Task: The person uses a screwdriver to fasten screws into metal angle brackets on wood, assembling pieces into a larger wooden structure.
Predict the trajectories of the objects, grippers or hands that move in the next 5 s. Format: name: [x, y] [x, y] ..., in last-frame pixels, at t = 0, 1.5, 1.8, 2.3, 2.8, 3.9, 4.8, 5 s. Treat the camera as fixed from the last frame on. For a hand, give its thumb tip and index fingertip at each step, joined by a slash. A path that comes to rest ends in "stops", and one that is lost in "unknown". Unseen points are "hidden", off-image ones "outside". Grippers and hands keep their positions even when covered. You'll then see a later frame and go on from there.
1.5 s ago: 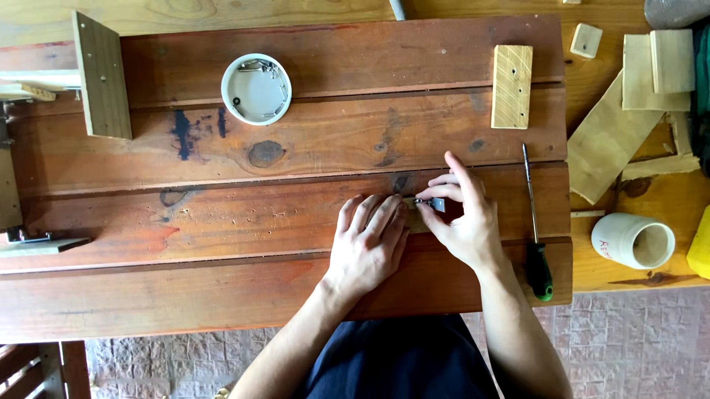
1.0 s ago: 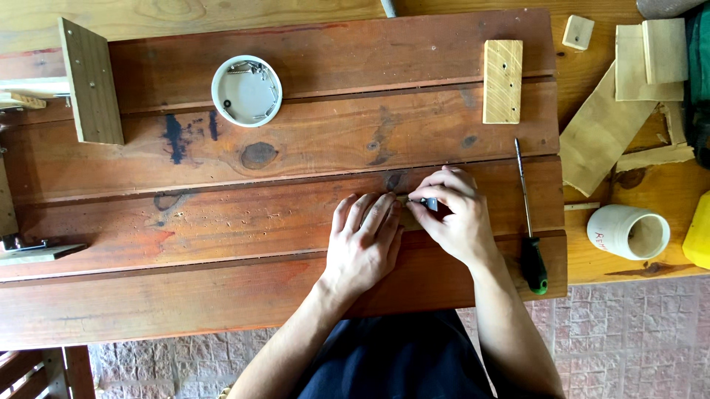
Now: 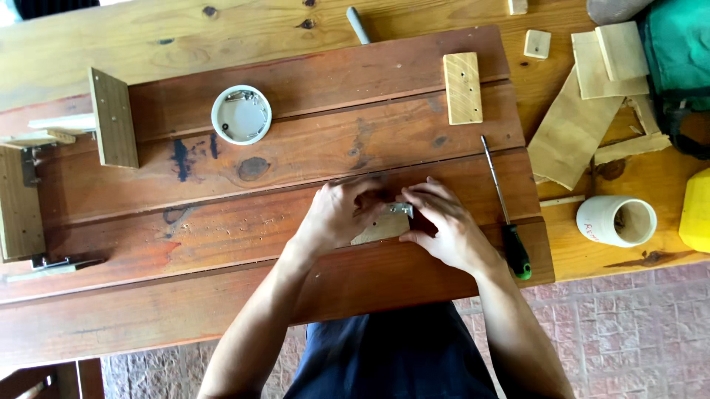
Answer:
screwdriver with black and green handle: [507, 221] [507, 221] [501, 203] [504, 222] [450, 255] [450, 259] stops
small wood piece with metal angle bracket: [384, 225] [440, 230] [448, 211] [450, 186] [369, 191] stops
left hand: [381, 204]/[381, 189] [436, 216]/[439, 216] [444, 199]/[445, 200] [444, 180]/[447, 173] [359, 195]/[356, 186] [363, 202]/[357, 193] stops
right hand: [402, 237]/[402, 189] [470, 221]/[460, 206] [504, 227]/[513, 210] [527, 234]/[535, 221] [466, 270]/[464, 261] [454, 281]/[458, 269] [454, 280]/[446, 259] [454, 279]/[444, 260]

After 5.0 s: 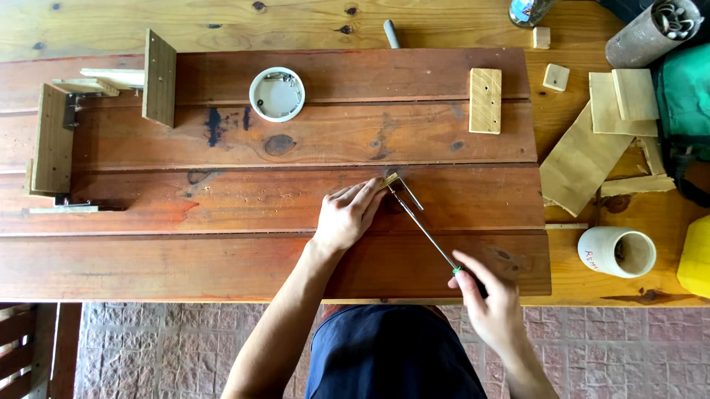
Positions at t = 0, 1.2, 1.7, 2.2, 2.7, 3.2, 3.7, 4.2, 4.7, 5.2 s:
screwdriver with black and green handle: [450, 264] [442, 261] [437, 258] [479, 242] [488, 209] stops
small wood piece with metal angle bracket: [387, 182] [386, 183] [386, 188] [389, 181] [392, 206] [336, 216] [249, 191] [233, 169] stops
left hand: [384, 191]/[379, 178] [382, 192]/[379, 178] [380, 191]/[378, 177] [379, 179]/[382, 169] [378, 190]/[386, 185] [326, 208]/[340, 198] [230, 187]/[254, 172] [212, 165]/[236, 149] stops
right hand: [458, 274]/[450, 257] [457, 274]/[439, 263] [449, 269]/[436, 257] [476, 263]/[480, 247] [472, 222]/[490, 201] [351, 195]/[349, 183] [279, 180]/[277, 169] [280, 100]/[276, 97] [287, 104]/[292, 114] [242, 111]/[236, 105]

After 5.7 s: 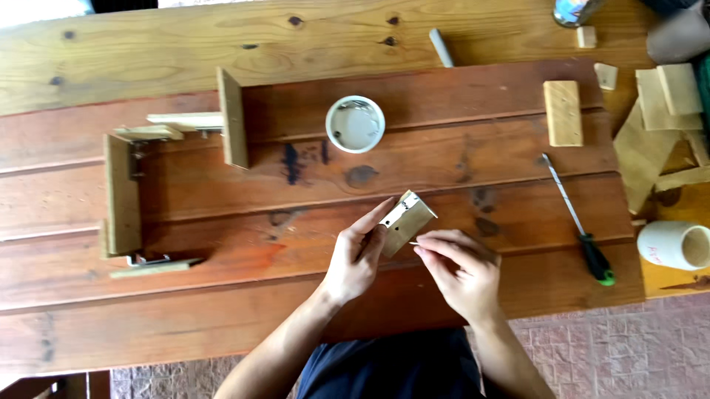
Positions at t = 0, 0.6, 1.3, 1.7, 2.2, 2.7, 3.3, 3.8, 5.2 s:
screwdriver with black and green handle: [580, 229] [580, 229] [580, 229] [580, 229] [580, 229] [583, 227] [580, 235] [526, 259] [522, 267]
small wood piece with metal angle bracket: [403, 223] [535, 231] [528, 227] [507, 222] [509, 219] [523, 206] [506, 198] [477, 194] [471, 195]
small metal screw: [414, 244] [527, 246] [524, 241] [516, 238] [504, 228] hidden hidden [470, 206] [466, 206]
left hand: [383, 224]/[394, 193] [513, 247]/[529, 218] [511, 244]/[532, 214] [500, 235]/[505, 208] [498, 231]/[513, 209] [512, 221]/[517, 203] [488, 209]/[498, 194] [464, 207]/[466, 191] [460, 212]/[464, 190]
right hand: [417, 245]/[418, 244] [539, 248]/[533, 252] [528, 240]/[530, 243] [519, 243]/[524, 235] [508, 231]/[505, 228] [607, 255]/[611, 251] [630, 262]/[629, 255] [557, 276]/[571, 275] [547, 288]/[560, 286]

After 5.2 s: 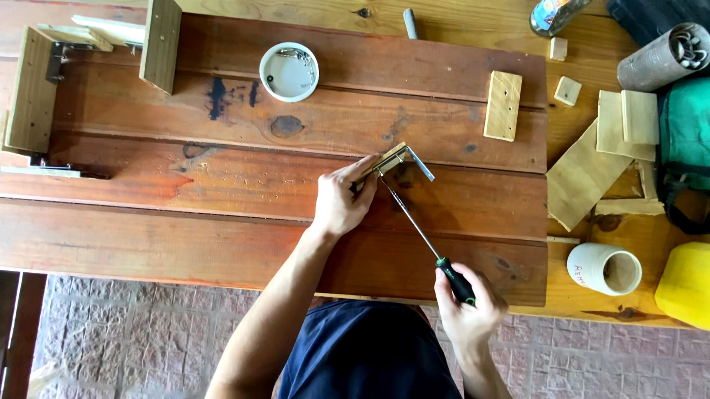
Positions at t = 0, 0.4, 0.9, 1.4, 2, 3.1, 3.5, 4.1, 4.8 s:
screwdriver with black and green handle: [437, 255] [440, 255] [440, 256] [439, 254] [429, 258] [427, 253] [427, 252] [419, 252] [523, 244]
small wood piece with metal angle bracket: [386, 162] [387, 162] [388, 162] [388, 161] [389, 165] [393, 160] [393, 159] [386, 159] [400, 173]
left hand: [373, 177]/[379, 156] [372, 177]/[379, 156] [374, 176]/[379, 156] [373, 177]/[379, 155] [374, 178]/[383, 159] [375, 171]/[381, 157] [375, 171]/[381, 155] [371, 163]/[379, 149] [384, 162]/[396, 159]
right hand: [442, 269]/[454, 269] [445, 269]/[455, 267] [444, 269]/[456, 269] [444, 268]/[455, 266] [436, 276]/[438, 254] [431, 272]/[429, 246] [432, 269]/[427, 245] [423, 264]/[416, 239] [516, 257]/[526, 246]

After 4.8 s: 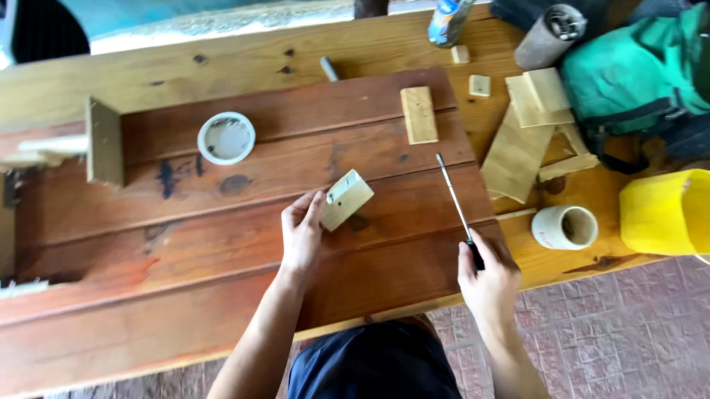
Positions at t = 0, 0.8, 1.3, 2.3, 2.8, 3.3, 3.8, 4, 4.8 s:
small wood piece with metal angle bracket: [345, 199] [374, 218] [397, 223] [367, 236] stops
rectangular wooden block with drilled holes: [419, 115] [419, 115] [419, 115] [419, 115] [419, 115] [417, 114] [396, 149] [382, 158] [386, 191]
small metal screw: [332, 199] [362, 217] [390, 216] [359, 228] [359, 228] [359, 228] [359, 228] [359, 228] hidden
left hand: [324, 195]/[335, 189] [358, 209]/[366, 204] [380, 201]/[391, 208] [380, 172]/[376, 170] [395, 113]/[403, 96] [403, 111]/[410, 88] [375, 137]/[366, 122] [352, 163]/[344, 152] [363, 255]/[348, 219]
right hand: [465, 244]/[469, 231] [468, 200]/[471, 189] [436, 215]/[423, 181] [395, 217]/[391, 208] [437, 149]/[442, 132] [435, 137]/[432, 136] [420, 178]/[420, 154] [413, 183]/[424, 139] [412, 207]/[413, 175]

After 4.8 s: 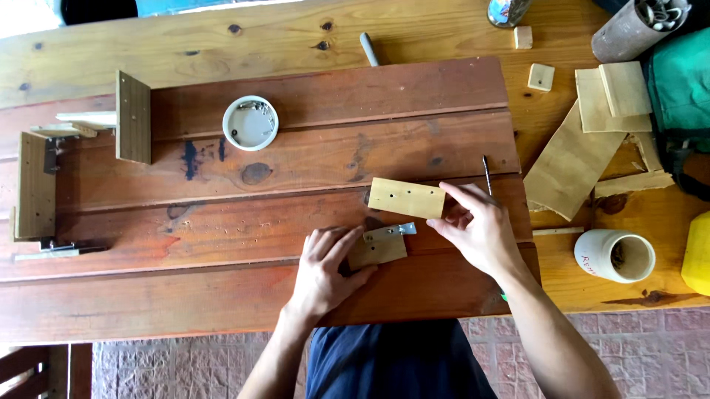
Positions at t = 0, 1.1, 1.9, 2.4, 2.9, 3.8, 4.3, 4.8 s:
small wood piece with metal angle bracket: [377, 246] [336, 246] [395, 203] [427, 218] [432, 222] [446, 227] [424, 250] [366, 262]
rectangular wooden block with drilled holes: [407, 198] [389, 234] [375, 244] [375, 244] [385, 238] [373, 227] [371, 226] [362, 227]
left hand: [373, 266]/[361, 227] [336, 263]/[314, 217] [395, 207]/[394, 147] [399, 211]/[416, 170] [385, 263]/[376, 224] [371, 250]/[363, 214] [378, 246]/[364, 206] [396, 291]/[358, 226]
right hand: [433, 221]/[440, 186] [405, 242]/[398, 210] [418, 238]/[423, 201] [420, 250]/[419, 203] [421, 243]/[418, 194] [424, 253]/[429, 212] [384, 256]/[414, 234] [370, 290]/[365, 251]

